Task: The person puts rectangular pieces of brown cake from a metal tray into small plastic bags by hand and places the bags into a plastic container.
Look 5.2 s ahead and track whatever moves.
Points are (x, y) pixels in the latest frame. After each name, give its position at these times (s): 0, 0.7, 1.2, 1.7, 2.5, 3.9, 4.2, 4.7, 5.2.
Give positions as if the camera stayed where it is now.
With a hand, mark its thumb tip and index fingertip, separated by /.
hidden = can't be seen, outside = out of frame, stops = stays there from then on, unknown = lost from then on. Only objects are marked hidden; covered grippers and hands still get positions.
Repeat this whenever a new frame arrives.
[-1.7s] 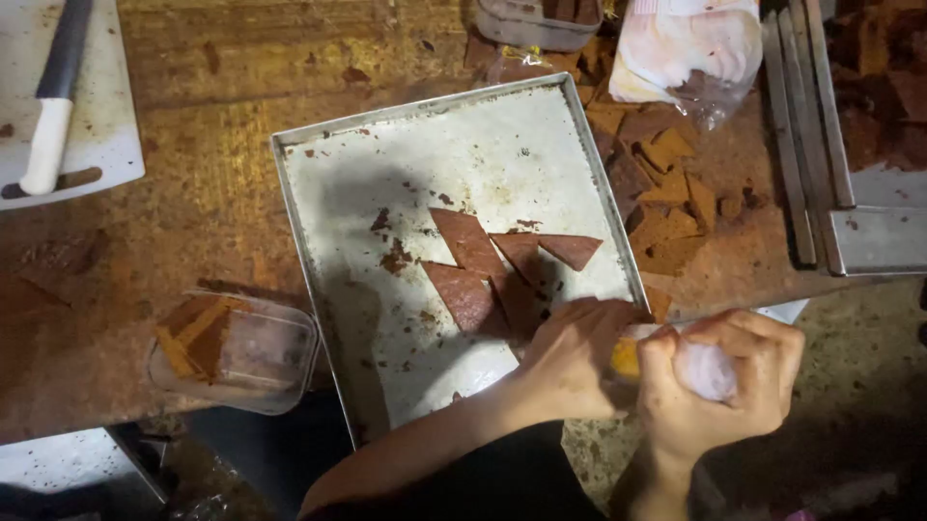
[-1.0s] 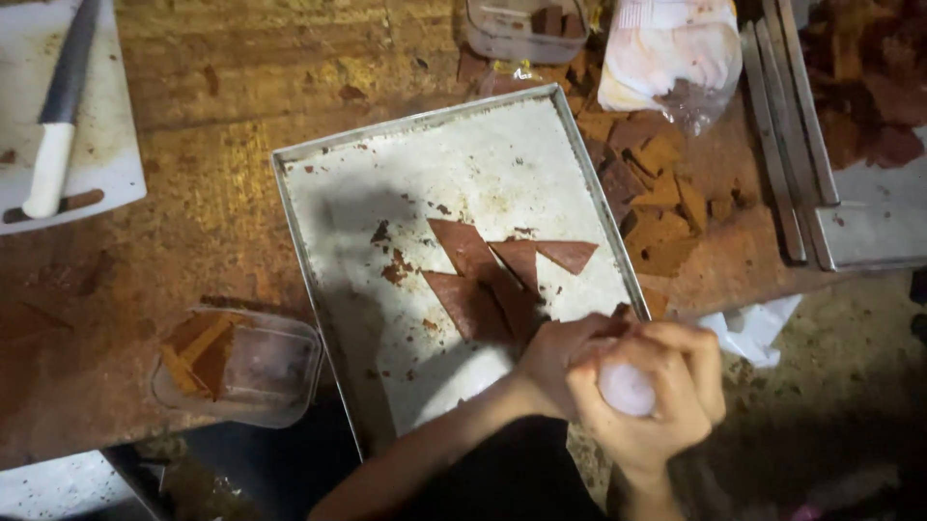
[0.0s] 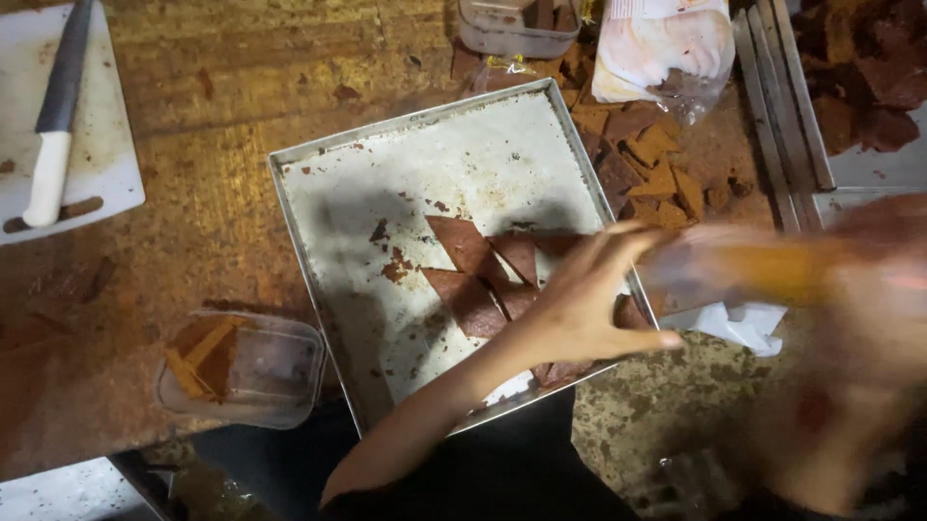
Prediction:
stack of clear plastic bags with yellow print: (753, 268) (742, 265) (736, 264) (692, 350) hidden (747, 243) (745, 310) (704, 335) (700, 346)
left hand: (664, 337)/(658, 233) (362, 280)/(357, 283) (487, 310)/(471, 282) (687, 387)/(698, 333) (551, 303)/(541, 266) (477, 308)/(461, 308) (699, 375)/(709, 259) (700, 362)/(708, 300) (689, 371)/(703, 311)
right hand: (911, 261)/(900, 207) (818, 167)/(835, 167) (772, 234)/(793, 231) (703, 320)/(726, 324) (762, 272)/(802, 278) (780, 218)/(799, 225) (789, 274)/(823, 282) (714, 304)/(732, 301) (690, 314)/(725, 326)

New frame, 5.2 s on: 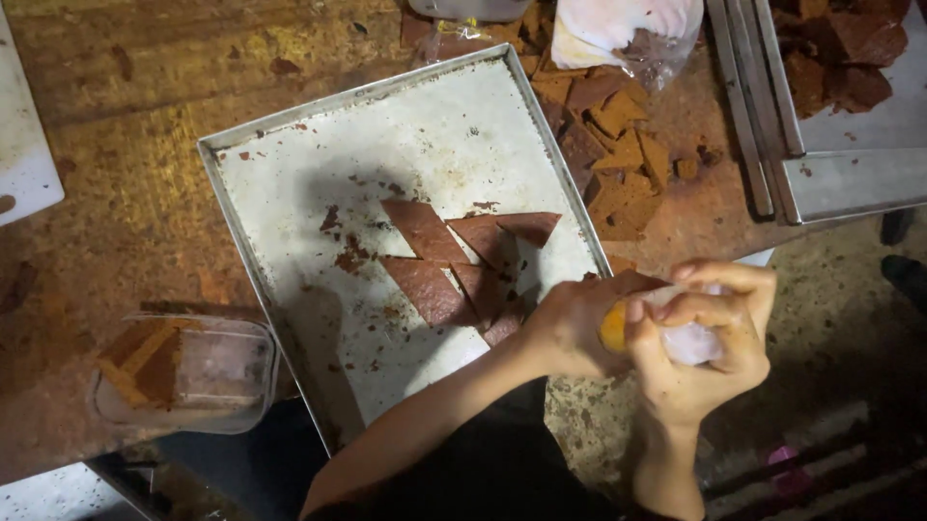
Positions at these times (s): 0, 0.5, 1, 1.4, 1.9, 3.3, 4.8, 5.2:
stack of clear plastic bags with yellow print: (649, 330) (688, 293) (689, 232) (704, 224) (693, 219) hidden (394, 324) (308, 343)
left hand: (643, 354)/(656, 292) (679, 327)/(690, 246) (434, 256)/(419, 243) (365, 259)/(364, 265) (343, 281)/(345, 288) (480, 321)/(472, 321) (381, 306)/(407, 286) (313, 331)/(338, 295)
right hand: (632, 300)/(666, 311) (691, 260)/(711, 258) (713, 201)/(762, 209) (738, 212)/(757, 207) (818, 205)/(848, 201) unknown

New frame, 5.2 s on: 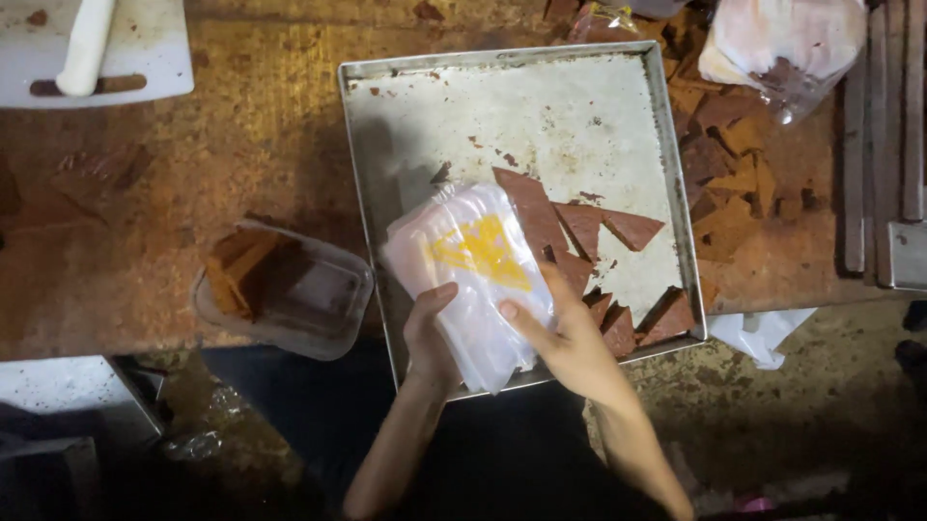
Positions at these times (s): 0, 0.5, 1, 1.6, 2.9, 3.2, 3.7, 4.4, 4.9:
stack of clear plastic bags with yellow print: (471, 282) (318, 307) (296, 308) (307, 302) (295, 302) stops
brown cake wedge: (518, 251) (518, 251) (518, 251) (518, 251) (518, 251) (518, 251) (518, 251) (564, 240) (490, 279)
small clear plastic bag: hidden hidden hidden hidden (490, 299) (512, 285) (413, 299) (365, 215) (475, 243)
left hand: (462, 274)/(466, 246) (248, 318)/(181, 342) (262, 314)/(204, 313) (244, 313)/(206, 314) (430, 293)/(458, 300) (447, 304)/(429, 273) (361, 286)/(356, 314) (400, 258)/(414, 253) (468, 269)/(499, 226)
right hand: (499, 311)/(510, 263) (361, 314)/(353, 272) (320, 310)/(321, 309) (361, 289)/(353, 269) (515, 300)/(509, 282) (526, 295)/(524, 283) (548, 234)/(546, 218) (581, 248)/(595, 238) (504, 306)/(496, 298)

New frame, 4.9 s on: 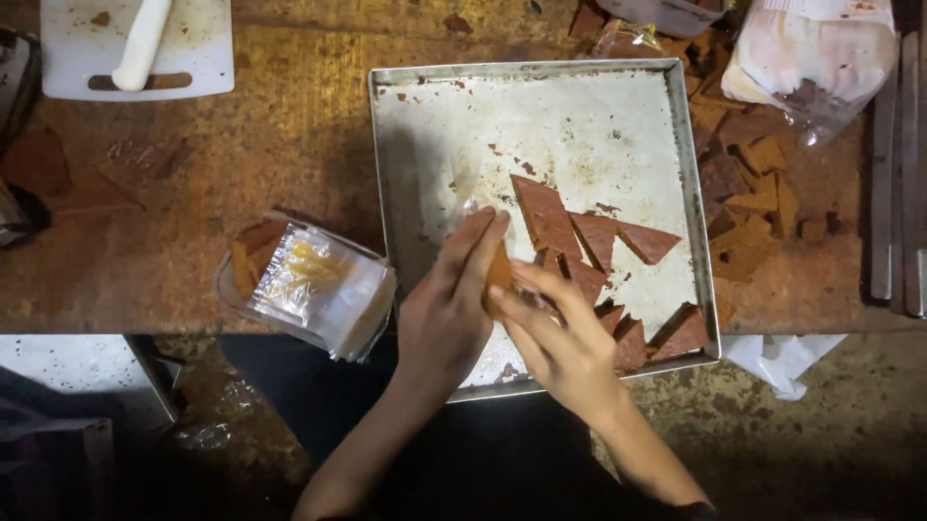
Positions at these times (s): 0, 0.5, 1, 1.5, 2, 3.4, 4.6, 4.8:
brown cake wedge: (495, 275) (551, 26) hidden hidden hidden hidden hidden hidden
long brown cake wedge: (543, 214) (543, 214) (542, 199) (547, 210) (540, 212) (506, 158) (511, 146) (513, 162)
small clear plastic bag: (482, 239) (555, 32) hidden hidden hidden hidden hidden hidden
left hand: (474, 263)/(505, 222) (414, 300)/(404, 289) (338, 294)/(329, 283) (334, 310)/(345, 279) (364, 291)/(384, 261) (422, 334)/(365, 260) (386, 311)/(362, 288) (381, 302)/(346, 330)
right hand: (508, 302)/(500, 293) (610, 186)/(631, 117) (529, 202)/(547, 187) (570, 229)/(585, 206) (574, 237)/(587, 209) (414, 283)/(410, 242) (508, 155)/(529, 144) (496, 177)/(528, 150)

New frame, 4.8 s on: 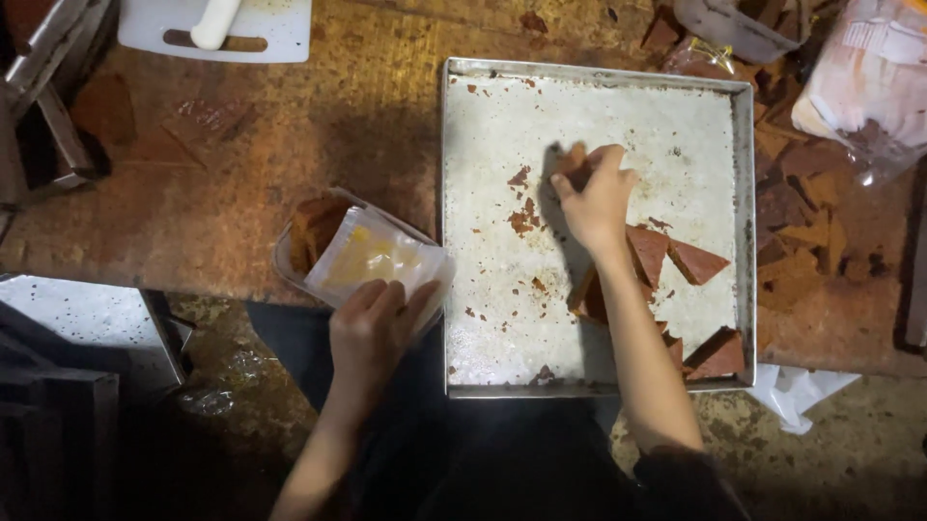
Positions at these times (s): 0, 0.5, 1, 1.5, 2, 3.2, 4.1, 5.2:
long brown cake wedge: (578, 168) (593, 239) (577, 249) (437, 307) (536, 290) hidden hidden hidden
small brown cake triangle: (638, 295) (638, 295) (638, 295) (638, 295) hidden (586, 277) (434, 293) hidden
thick brown cake wedge: (587, 297) (587, 297) (587, 297) (587, 297) (587, 297) (587, 297) (587, 297) (605, 276)
small clear plastic bag: hidden hidden (374, 250) (387, 260) (537, 283) hidden hidden hidden
left hand: (436, 291)/(399, 315) (426, 297)/(390, 324) (384, 286)/(384, 287) (400, 299)/(405, 262) (469, 328)/(468, 306) (425, 270)/(393, 291) (433, 297)/(439, 245) (438, 289)/(412, 304)
right hand: (555, 180)/(591, 157) (602, 247)/(622, 229) (592, 263)/(615, 249) (462, 346)/(466, 317) (576, 297)/(543, 252) (584, 297)/(624, 269) (459, 333)/(447, 296) (588, 292)/(609, 268)

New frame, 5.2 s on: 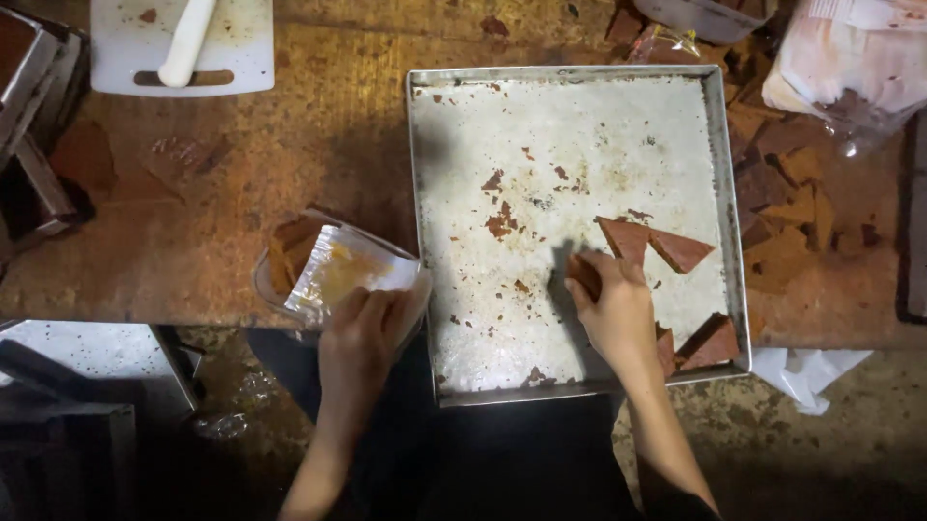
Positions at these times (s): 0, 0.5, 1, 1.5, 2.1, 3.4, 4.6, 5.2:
thick brown cake wedge: (584, 272) (546, 273) (416, 308) (535, 121) hidden hidden hidden hidden
brown cake triangle: (626, 239) (626, 239) (626, 239) (620, 239) (614, 239) (463, 285) hidden hidden
brown cake triangle: (681, 250) (681, 250) (681, 250) (681, 250) (681, 250) (681, 250) (478, 293) (460, 282)
small clear plastic bag: hidden hidden (383, 255) (532, 142) hidden hidden hidden hidden
small clear plastic bag: hidden hidden hidden hidden hidden hidden (347, 277) (456, 283)
left hand: (414, 300)/(388, 318) (377, 297)/(378, 277) (400, 315)/(401, 269) (439, 333)/(436, 309) (369, 304)/(360, 301) (469, 329)/(481, 306) (374, 310)/(387, 292) (497, 393)/(515, 360)
right hand: (569, 290)/(588, 263) (539, 284)/(557, 257) (427, 344)/(429, 333) (558, 243)/(555, 196) (606, 224)/(606, 218) (478, 319)/(485, 311) (494, 318)/(489, 272) (496, 299)/(488, 272)

